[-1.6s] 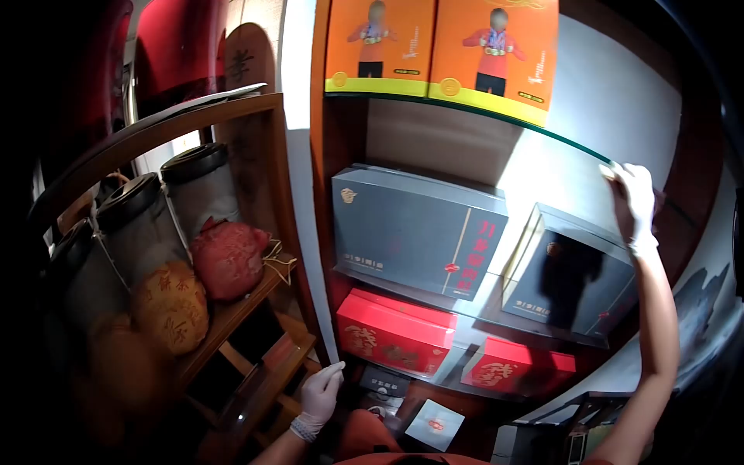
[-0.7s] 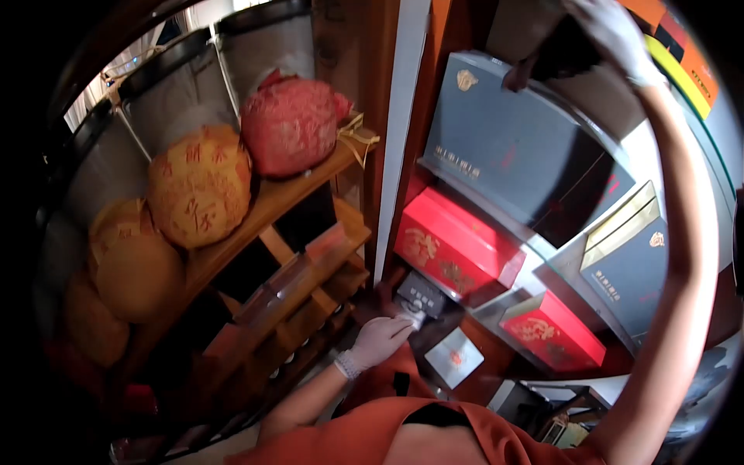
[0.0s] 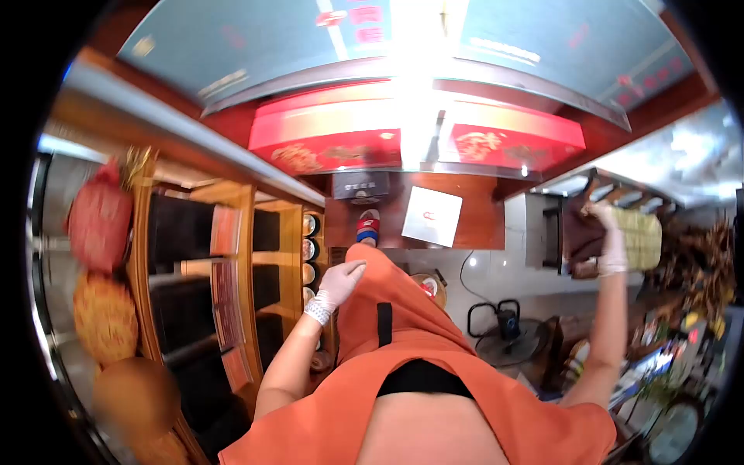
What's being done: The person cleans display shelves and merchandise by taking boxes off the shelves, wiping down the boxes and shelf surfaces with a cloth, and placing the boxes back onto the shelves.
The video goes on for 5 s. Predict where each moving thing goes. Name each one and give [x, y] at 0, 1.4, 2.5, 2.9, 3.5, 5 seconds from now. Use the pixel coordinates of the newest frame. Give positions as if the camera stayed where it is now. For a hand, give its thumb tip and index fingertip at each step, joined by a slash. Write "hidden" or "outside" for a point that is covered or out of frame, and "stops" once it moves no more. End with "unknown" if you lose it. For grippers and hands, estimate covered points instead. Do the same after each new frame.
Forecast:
brown cleaning cloth: [579, 235] [511, 330] hidden hidden hidden hidden
white tea box with dragon drawing: [431, 216] [511, 272] hidden hidden hidden hidden
left hand: [364, 268]/[363, 263] [486, 249]/[480, 225] unknown
right hand: [600, 208]/[592, 206] [526, 310]/[526, 304] unknown

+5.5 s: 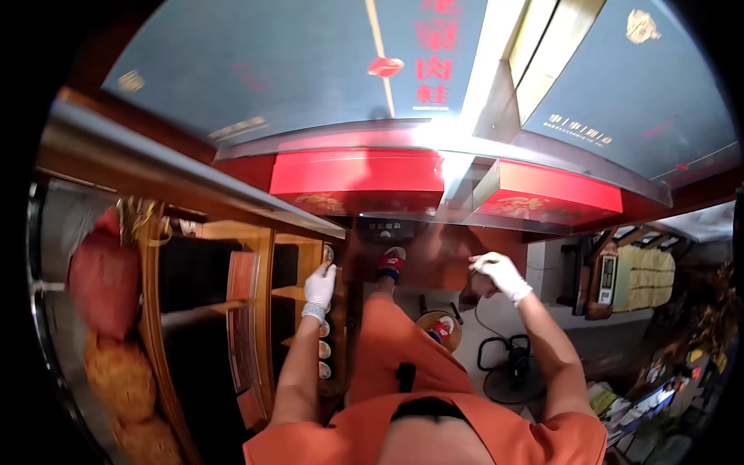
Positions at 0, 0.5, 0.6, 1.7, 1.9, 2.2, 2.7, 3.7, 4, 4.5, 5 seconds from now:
brown cleaning cloth: [477, 288] hidden hidden outside hidden hidden hidden hidden hidden hidden hidden
left hand: [332, 266]/[330, 265] [362, 236]/[348, 237] [364, 226]/[350, 226] [611, 462]/[664, 421] unknown
right hand: [477, 266]/[473, 264] [411, 241]/[423, 233] [406, 234]/[421, 228] [650, 462]/[667, 448] unknown

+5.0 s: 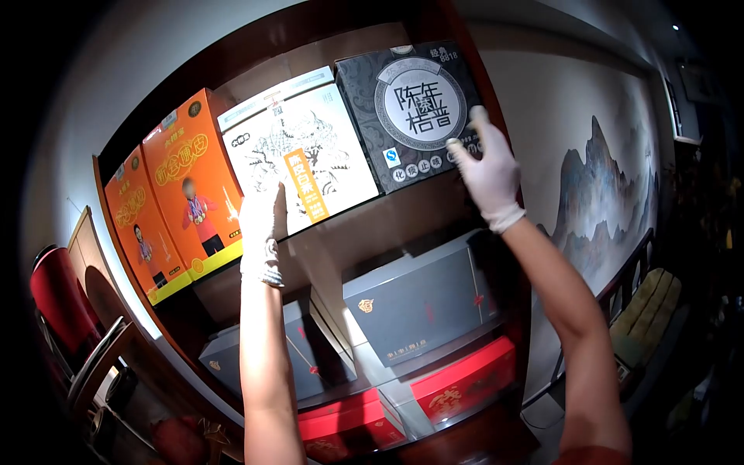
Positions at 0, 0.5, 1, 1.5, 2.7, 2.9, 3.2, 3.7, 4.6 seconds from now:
brown cleaning cloth: [468, 192] [427, 213] [501, 204] [498, 221] [391, 273] [414, 280] [509, 228] [493, 240] [487, 232]
left hand: [280, 189]/[276, 179] [266, 208]/[252, 193] [405, 171]/[376, 180] [331, 192]/[320, 198] [265, 221]/[262, 230] [281, 209]/[266, 225] [364, 190]/[365, 159] [373, 185]/[375, 174] [480, 272]/[469, 239]
right hand: [454, 139]/[474, 119] [422, 157]/[433, 141] [480, 138]/[487, 149] [457, 144]/[473, 154] [354, 192]/[365, 190] [394, 191]/[412, 195] [482, 154]/[509, 142] [472, 154]/[487, 151] [497, 151]/[472, 161]

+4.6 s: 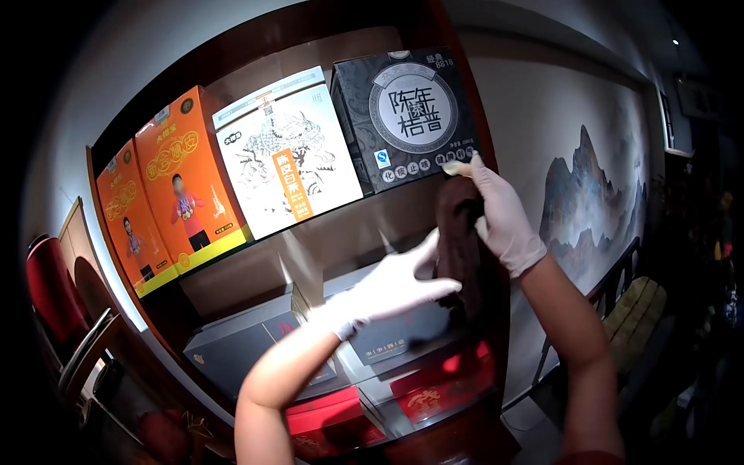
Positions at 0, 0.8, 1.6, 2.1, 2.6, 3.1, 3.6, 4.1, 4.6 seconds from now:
brown cleaning cloth: [459, 238] [373, 161] [387, 249] [251, 80] [361, 254] [401, 269] [386, 280] [256, 302] [265, 324]
orange box with athlete picture: [186, 183] [186, 183] [186, 183] [186, 183] [186, 183] [186, 183] [186, 183] [191, 196] [194, 196]
left hand: [450, 277]/[442, 244] [284, 255]/[276, 222] [350, 441]/[362, 423] [275, 295]/[257, 257] [264, 233]/[247, 240] [279, 233]/[257, 234] [274, 239]/[253, 238] [171, 265]/[167, 249] [179, 254]/[172, 250]
right hand: [472, 160]/[448, 169] [351, 123]/[333, 131] [409, 233]/[382, 235] [282, 79]/[258, 69] [360, 228]/[356, 228] [357, 201]/[389, 207] [350, 206]/[372, 213] [234, 251]/[239, 227] [236, 265]/[251, 220]

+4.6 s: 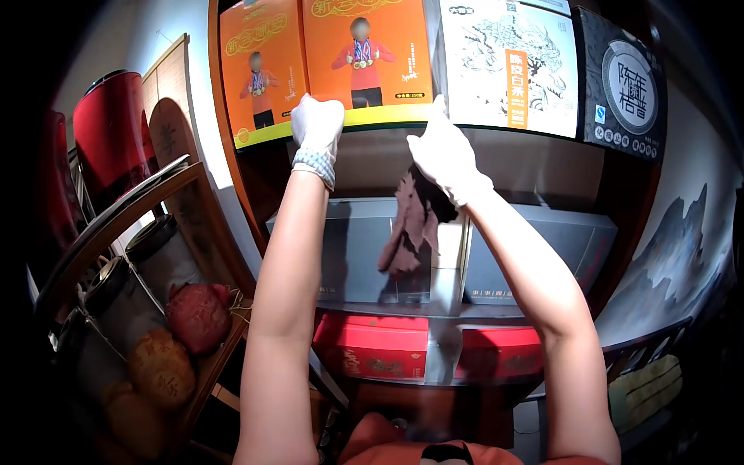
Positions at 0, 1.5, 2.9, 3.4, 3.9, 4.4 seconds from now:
brown cleaning cloth: [415, 221] [389, 165] [460, 206] [401, 224] [402, 230] [439, 230]
orange box with athlete picture: [366, 52] [366, 33] [373, 46] [375, 58] [375, 68] [368, 61]
left hand: [323, 107]/[310, 102] [333, 70]/[314, 80] [383, 112]/[307, 86] [366, 108]/[313, 112] [357, 97]/[313, 106] [340, 94]/[312, 115]
right hand: [411, 141]/[445, 101] [400, 93]/[428, 71] [423, 127]/[449, 117] [409, 135]/[425, 134] [402, 135]/[421, 123] [415, 129]/[432, 116]

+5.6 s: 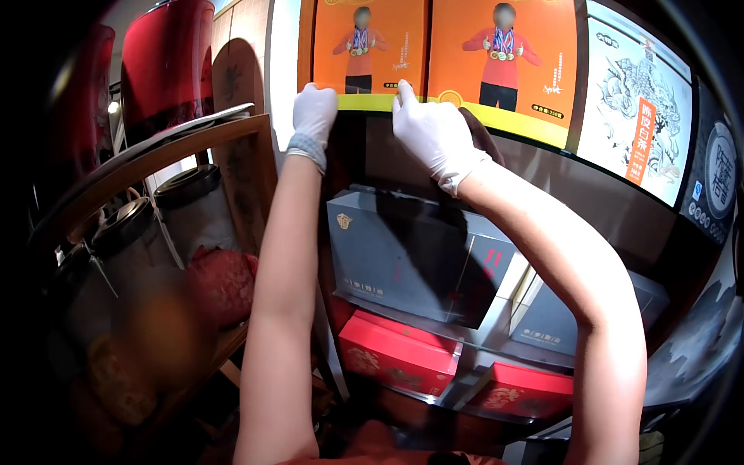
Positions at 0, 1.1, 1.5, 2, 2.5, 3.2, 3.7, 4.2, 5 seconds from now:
brown cleaning cloth: [479, 137] [395, 227] [383, 211] [506, 429] hidden hidden outside outside hidden
orange box with athlete picture: [367, 49] [370, 45] [368, 41] [368, 23] stops
left hand: [323, 92]/[322, 92] [341, 87]/[318, 83] [327, 97]/[307, 98] [518, 111]/[503, 52] [573, 103]/[562, 50] [708, 216]/[725, 180] [702, 250]/[725, 228] [693, 263]/[713, 242] unknown
right hand: [411, 118]/[407, 99] [391, 131]/[421, 90] [393, 111]/[418, 79] [469, 380]/[463, 370] outside outside outside outside unknown

